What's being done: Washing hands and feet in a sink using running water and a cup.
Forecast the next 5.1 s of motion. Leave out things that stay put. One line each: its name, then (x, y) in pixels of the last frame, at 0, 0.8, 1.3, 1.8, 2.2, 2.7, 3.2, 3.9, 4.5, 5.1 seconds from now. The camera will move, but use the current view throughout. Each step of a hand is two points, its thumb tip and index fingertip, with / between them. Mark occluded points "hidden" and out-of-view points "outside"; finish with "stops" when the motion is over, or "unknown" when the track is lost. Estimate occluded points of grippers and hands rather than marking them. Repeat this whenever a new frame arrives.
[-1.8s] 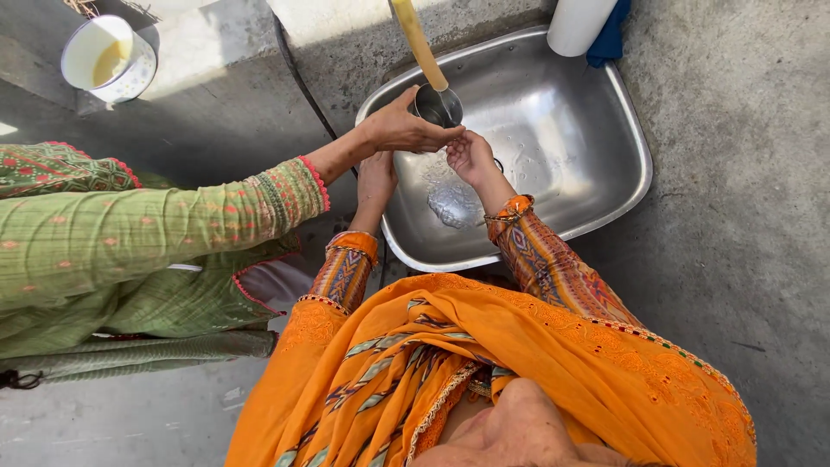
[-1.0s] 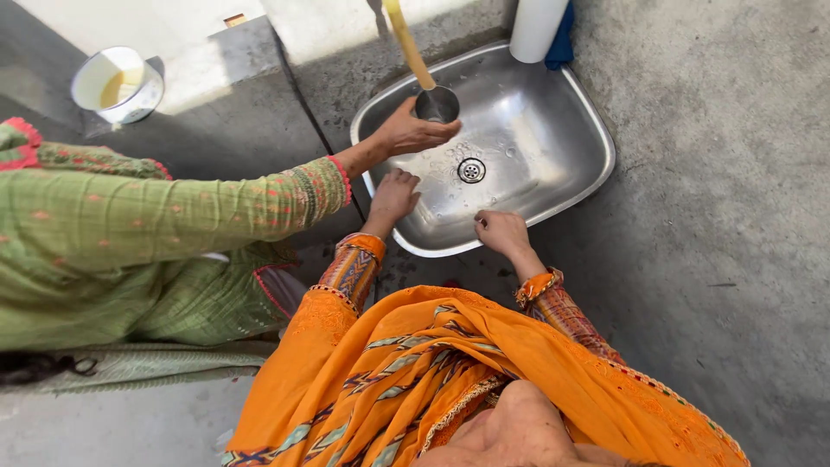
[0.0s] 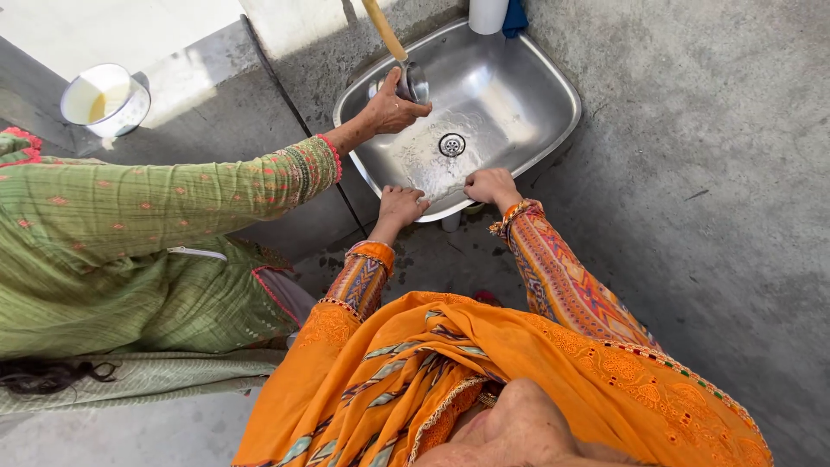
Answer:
left hand: (430, 201)/(422, 196) (432, 207)/(416, 203) (431, 195)/(421, 198) (431, 190)/(427, 194) (436, 197)/(429, 202) (442, 196)/(443, 180) outside outside outside (394, 114)/(399, 131)
right hand: (467, 190)/(467, 185) (466, 191)/(466, 188) (466, 176)/(468, 179) (465, 169)/(469, 174) (465, 169)/(470, 174) (464, 167)/(469, 171) (462, 170)/(468, 175) (462, 172)/(465, 174) (452, 169)/(455, 171) (455, 166)/(458, 167)

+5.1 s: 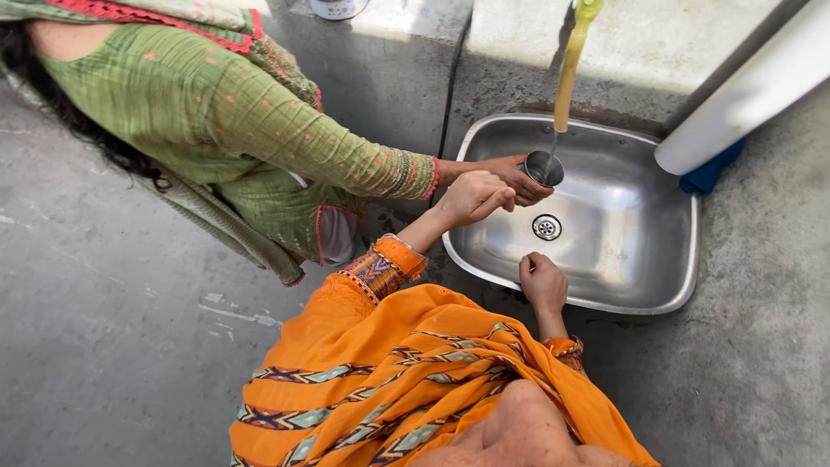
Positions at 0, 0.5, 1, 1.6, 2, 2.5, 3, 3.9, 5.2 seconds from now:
left hand: (512, 197)/(504, 208) (517, 249)/(516, 245) (495, 272)/(509, 235) (499, 270)/(512, 238) (501, 266)/(513, 238) (499, 272)/(513, 249) (550, 188)/(556, 188) (518, 245)/(527, 217) (560, 226)/(543, 197)
right hand: (525, 258)/(527, 259) (530, 266)/(532, 269) (531, 269)/(533, 270) (534, 270)/(537, 270) (534, 271)/(536, 270) (577, 270)/(578, 266) (596, 287)/(597, 290) (600, 292)/(598, 293) (597, 294)/(596, 297)

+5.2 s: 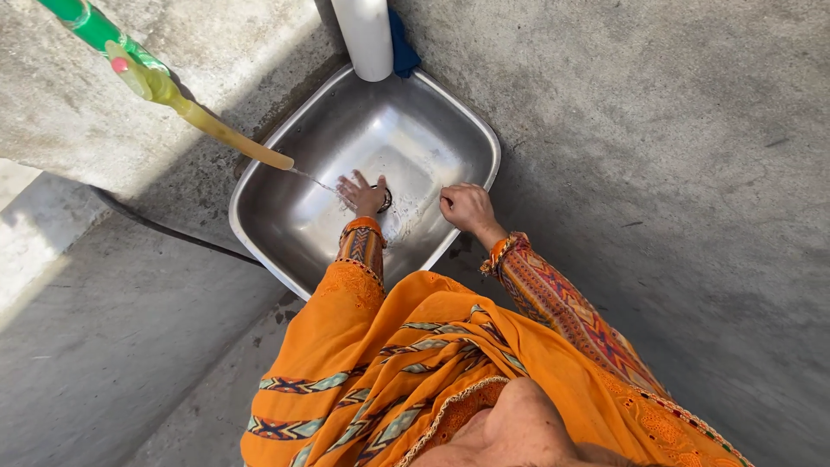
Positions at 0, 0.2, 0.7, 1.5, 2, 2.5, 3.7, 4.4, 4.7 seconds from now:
left hand: (384, 175)/(353, 169) (450, 199)/(450, 174) (377, 199)/(339, 193) (299, 210)/(296, 201) (262, 212)/(254, 199) (247, 213)/(248, 203) (236, 219)/(234, 216) stops
right hand: (443, 200)/(446, 201) (444, 198)/(443, 194) (443, 194)/(445, 195) (425, 194)/(427, 190) (304, 194)/(306, 192) (279, 139)/(274, 141) (291, 161)/(282, 163) (287, 172)/(278, 171) (277, 147)/(264, 148)

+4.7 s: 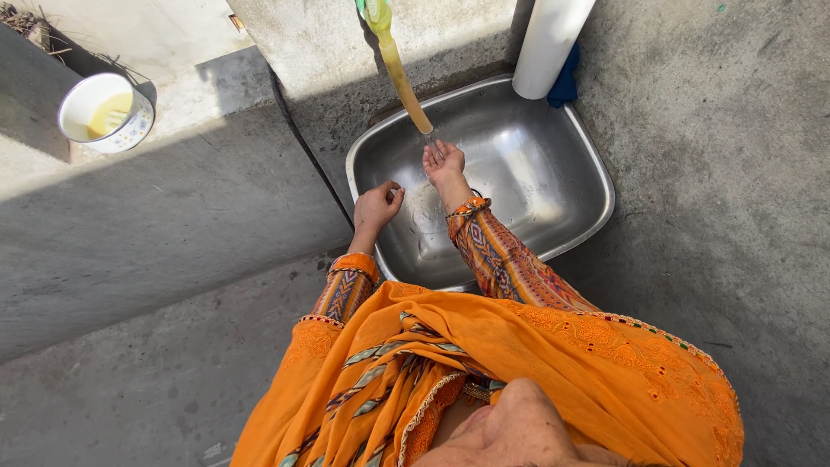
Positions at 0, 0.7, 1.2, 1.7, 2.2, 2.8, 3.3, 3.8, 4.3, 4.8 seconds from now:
left hand: (402, 191)/(397, 189) (402, 191)/(397, 190) (399, 192)/(396, 189) (380, 196)/(389, 175) (382, 186)/(385, 174) (387, 182)/(385, 175) (389, 184)/(387, 183) (390, 183)/(390, 186) (397, 187)/(394, 190) (398, 188)/(394, 191)
right hand: (450, 141)/(437, 137) (439, 154)/(425, 148) (449, 184)/(446, 184) (437, 165)/(428, 165) (393, 204)/(385, 211) (418, 183)/(409, 191) (435, 167)/(435, 170) (560, 172)/(556, 165) (432, 164)/(421, 164) (430, 151)/(427, 153)

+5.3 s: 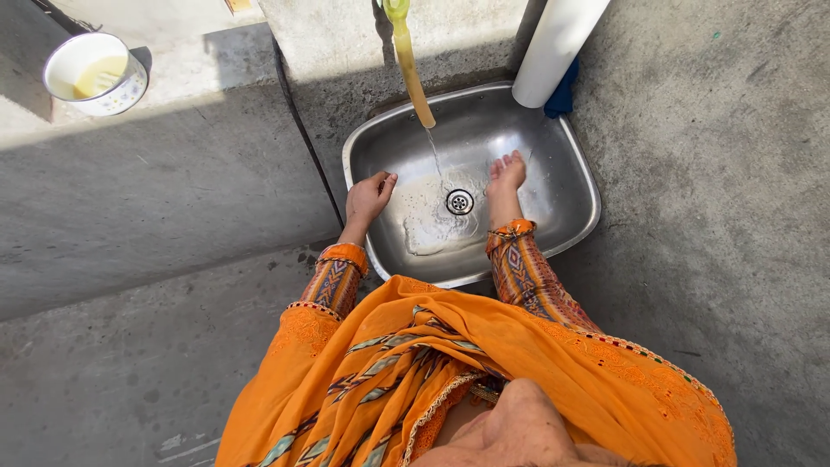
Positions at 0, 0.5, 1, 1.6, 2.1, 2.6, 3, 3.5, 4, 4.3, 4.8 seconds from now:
right hand: (513, 156)/(514, 149) (434, 146)/(432, 149) (480, 147)/(474, 139) (436, 154)/(434, 155) (457, 165)/(448, 156) (442, 164)/(437, 162) (435, 170)/(431, 167) (439, 159)/(432, 155) (439, 177)/(433, 170) (445, 125)/(439, 120) (435, 152)/(432, 151)

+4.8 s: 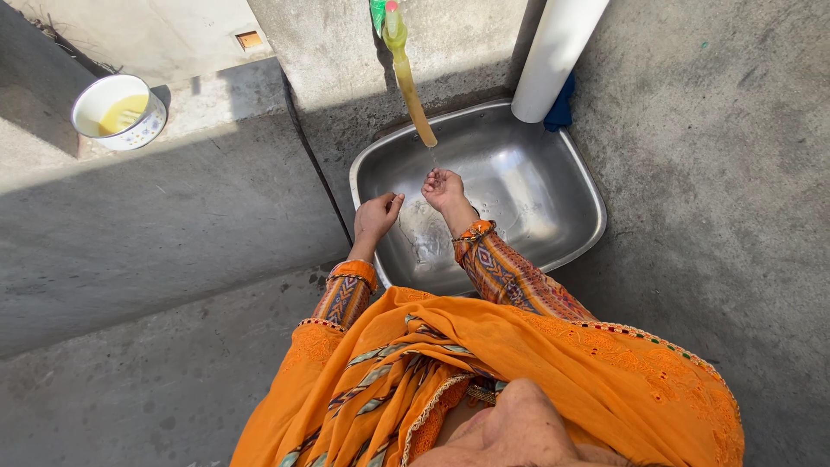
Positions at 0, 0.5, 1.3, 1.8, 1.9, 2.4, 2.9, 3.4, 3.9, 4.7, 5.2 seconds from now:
left hand: (403, 195)/(395, 202) (399, 195)/(393, 203) (399, 195)/(393, 204) (402, 196)/(396, 204) (402, 196)/(395, 206) (401, 196)/(394, 206) (400, 194)/(396, 202) (383, 188)/(379, 177) (383, 188)/(387, 189) stops
right hand: (439, 170)/(436, 170) (537, 150)/(537, 138) (449, 165)/(446, 167) (482, 192)/(474, 189) (456, 180)/(444, 182) (428, 164)/(427, 170) (414, 211)/(403, 216) (421, 191)/(406, 195) (442, 183)/(439, 183) (437, 187)/(433, 188) (431, 254)/(436, 264)

